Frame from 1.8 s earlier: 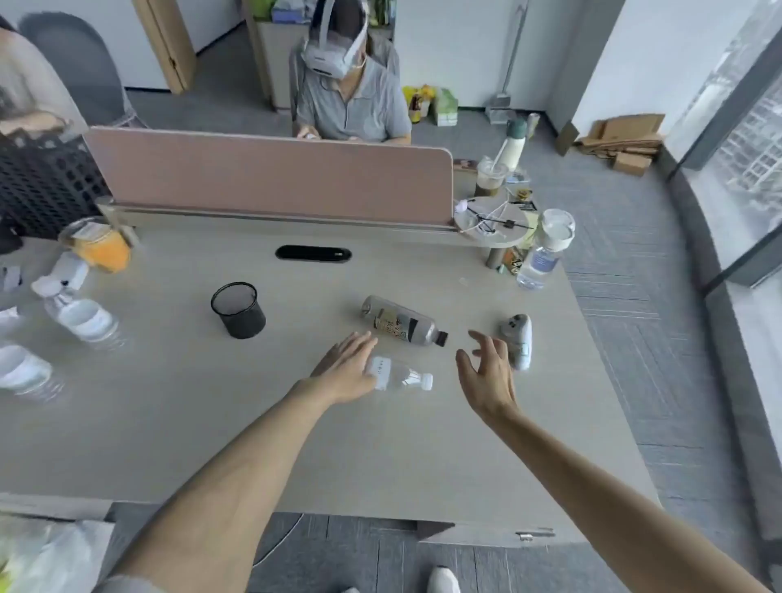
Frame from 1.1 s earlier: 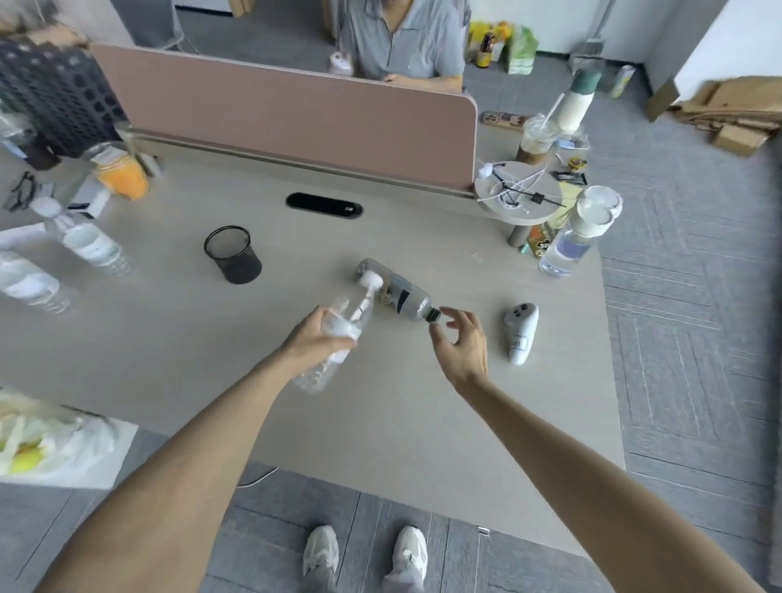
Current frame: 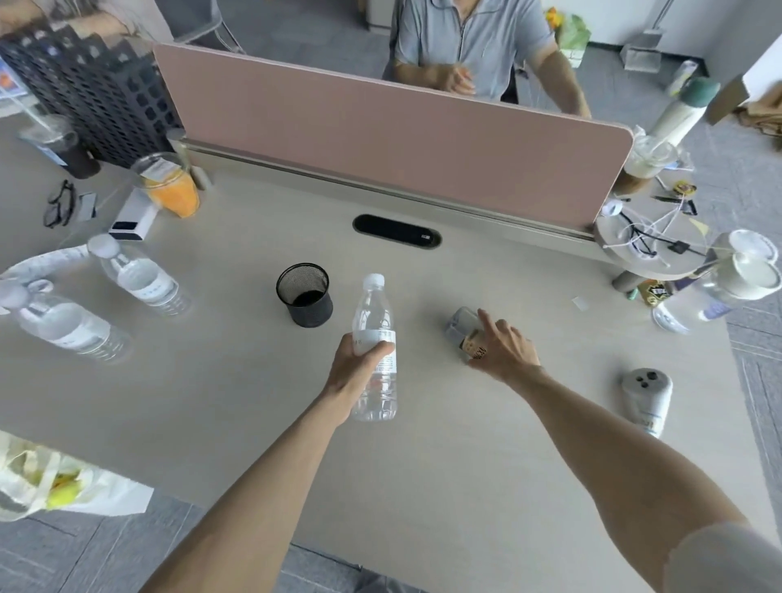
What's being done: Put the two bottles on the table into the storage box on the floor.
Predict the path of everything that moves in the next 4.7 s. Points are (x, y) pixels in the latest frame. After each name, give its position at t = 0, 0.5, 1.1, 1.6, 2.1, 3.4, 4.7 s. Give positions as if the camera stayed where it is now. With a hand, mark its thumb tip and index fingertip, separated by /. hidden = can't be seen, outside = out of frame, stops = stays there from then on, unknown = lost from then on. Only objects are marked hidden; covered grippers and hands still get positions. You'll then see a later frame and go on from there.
clear water bottle with white label: (374, 350) (440, 342) outside outside outside outside outside
bottle with black cap and gold label: (474, 339) (534, 389) outside outside outside outside outside
left hand: (391, 344)/(381, 339) (466, 341)/(448, 336) outside outside outside outside outside
right hand: (466, 364)/(481, 314) (515, 375)/(540, 363) outside unknown

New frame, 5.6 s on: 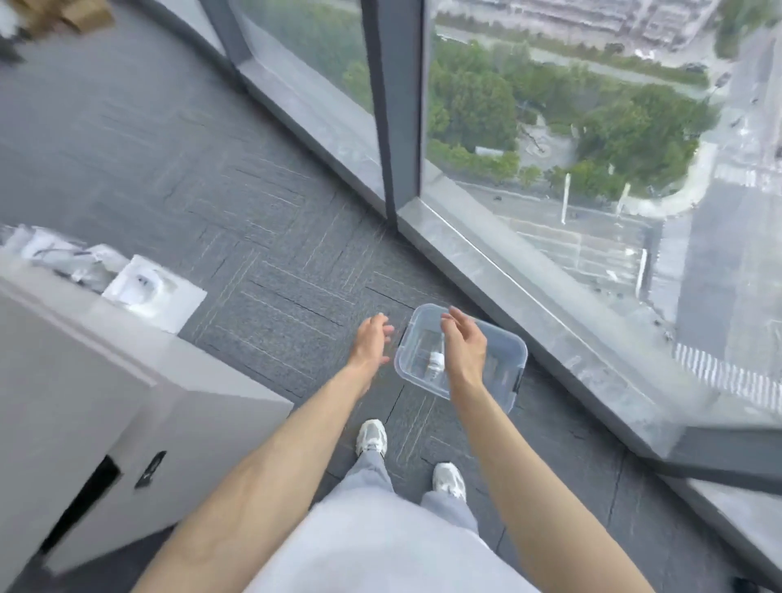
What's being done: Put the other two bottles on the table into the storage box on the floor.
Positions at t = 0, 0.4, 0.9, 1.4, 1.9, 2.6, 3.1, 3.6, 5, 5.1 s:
left hand: (382, 318)/(392, 321) (172, 428)/(198, 407) outside outside outside outside outside outside outside outside
right hand: (444, 321)/(449, 309) (257, 395)/(256, 364) outside outside outside outside outside outside outside outside

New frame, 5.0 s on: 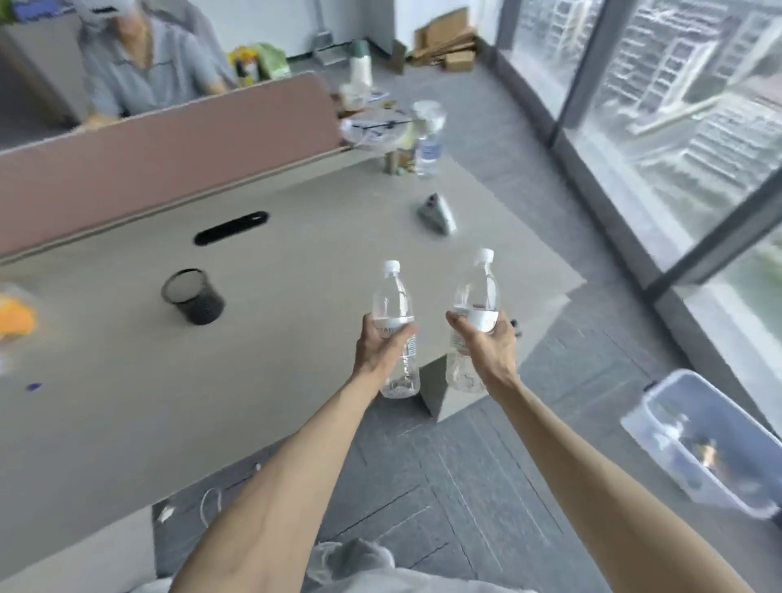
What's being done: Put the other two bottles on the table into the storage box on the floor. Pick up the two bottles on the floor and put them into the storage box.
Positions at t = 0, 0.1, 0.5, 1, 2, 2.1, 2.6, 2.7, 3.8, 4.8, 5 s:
clear water bottle with white label: (395, 331) (456, 336) (756, 389) outside (752, 387) (749, 387) (763, 407) (756, 410) (748, 404) hidden hidden
clear water bottle with white label: (474, 322) (543, 337) outside outside (774, 413) (774, 413) (774, 413) (774, 413) (774, 413) hidden hidden
left hand: (417, 323)/(391, 316) (483, 329)/(451, 322) outside/(739, 369) outside (773, 396)/(749, 381) (771, 395)/(746, 381) outside/(754, 396) outside/(744, 398) (742, 403)/(730, 403) outside outside
right hand: (449, 315)/(462, 309) (517, 328)/(531, 329) outside outside outside outside outside outside outside outside outside

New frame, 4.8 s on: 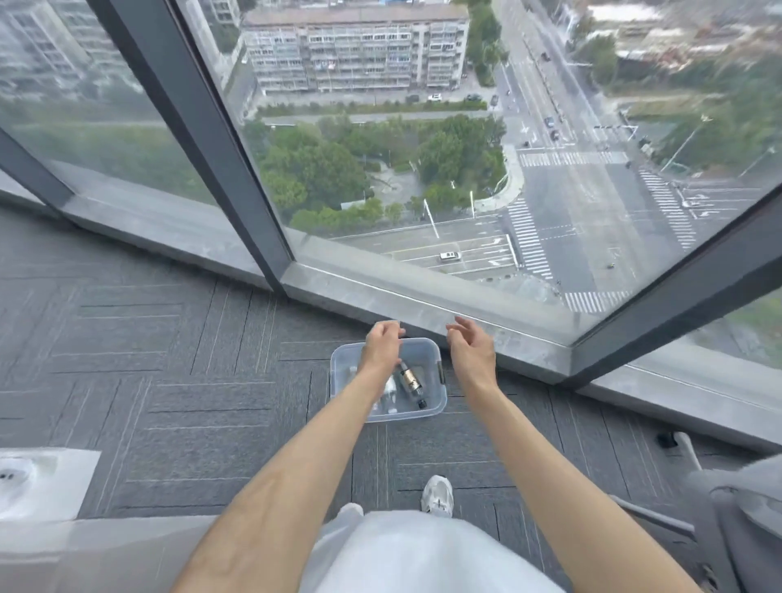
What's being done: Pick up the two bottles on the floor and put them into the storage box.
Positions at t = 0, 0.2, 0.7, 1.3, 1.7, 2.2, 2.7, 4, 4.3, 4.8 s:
left hand: (396, 324)/(406, 326) (413, 323)/(425, 325) (595, 536)/(617, 547) outside unknown
right hand: (452, 331)/(452, 318) (479, 344)/(481, 327) outside unknown

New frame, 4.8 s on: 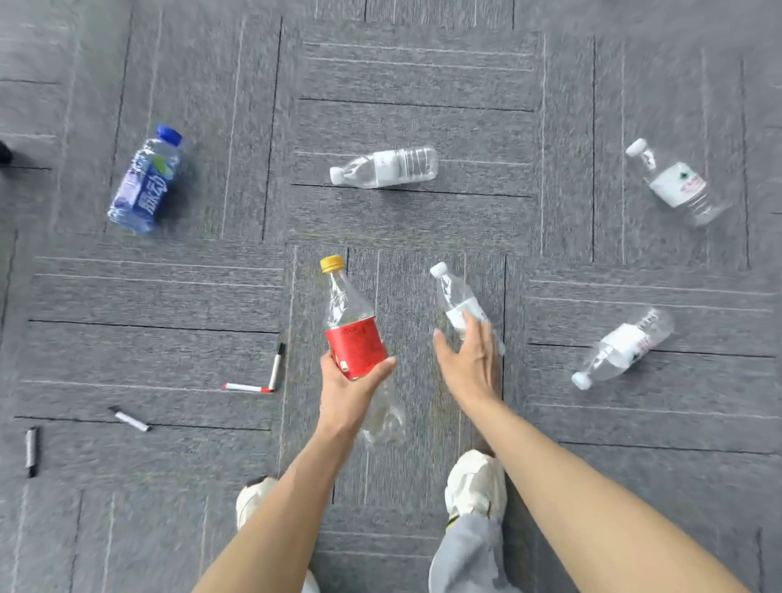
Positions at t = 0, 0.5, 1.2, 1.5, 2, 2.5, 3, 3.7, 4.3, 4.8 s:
cola bottle with red label and yellow cap: (360, 351) (366, 333) hidden hidden hidden hidden hidden hidden hidden hidden
clear water bottle with white label: (466, 312) (462, 315) hidden hidden hidden hidden hidden hidden outside outside
left hand: (395, 361)/(357, 351) (391, 348)/(353, 333) unknown
right hand: (434, 333)/(460, 314) (439, 319)/(468, 300) unknown

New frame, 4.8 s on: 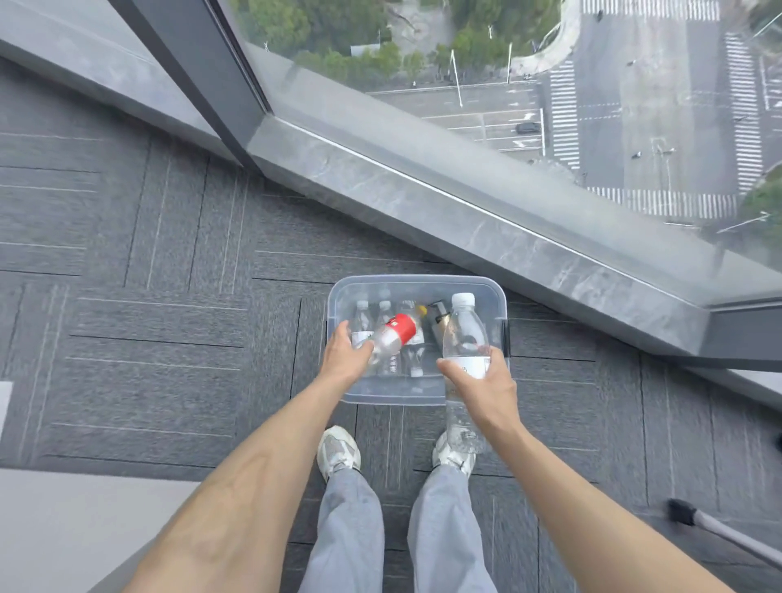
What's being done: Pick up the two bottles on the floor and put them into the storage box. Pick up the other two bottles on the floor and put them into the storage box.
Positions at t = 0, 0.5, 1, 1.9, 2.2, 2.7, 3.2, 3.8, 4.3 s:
clear water bottle with white label: (467, 372) (464, 360) (454, 377) (408, 324) hidden hidden hidden hidden hidden
left hand: (373, 340)/(345, 320) (370, 348)/(364, 336) (355, 360)/(353, 350) (306, 335)/(313, 328) (327, 316)/(346, 310) (542, 374)/(562, 378) unknown
right hand: (443, 361)/(468, 349) (432, 350)/(463, 333) (427, 368)/(464, 343) (400, 335)/(411, 332) (432, 328)/(430, 328) outside unknown

